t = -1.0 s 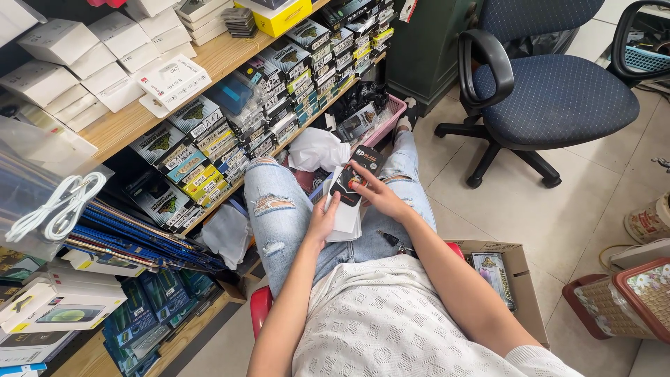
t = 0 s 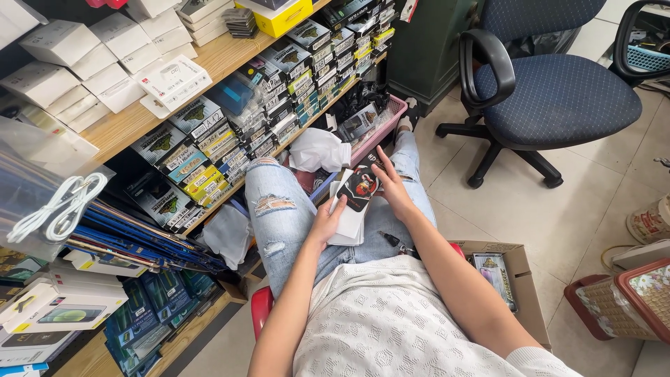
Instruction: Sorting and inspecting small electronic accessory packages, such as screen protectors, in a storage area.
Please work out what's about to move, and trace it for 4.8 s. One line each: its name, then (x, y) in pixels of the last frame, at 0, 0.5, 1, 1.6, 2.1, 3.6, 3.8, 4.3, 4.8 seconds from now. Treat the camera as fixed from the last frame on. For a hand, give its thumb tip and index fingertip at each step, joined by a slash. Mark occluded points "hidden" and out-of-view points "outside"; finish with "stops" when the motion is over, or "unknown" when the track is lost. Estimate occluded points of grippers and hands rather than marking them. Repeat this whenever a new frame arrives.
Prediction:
right hand: (371, 167)/(376, 146) (344, 201)/(335, 187) (374, 166)/(373, 151) (343, 203)/(334, 182) (356, 174)/(354, 157) (366, 170)/(376, 145) (358, 174)/(366, 147) (347, 202)/(337, 187) (365, 171)/(377, 146)

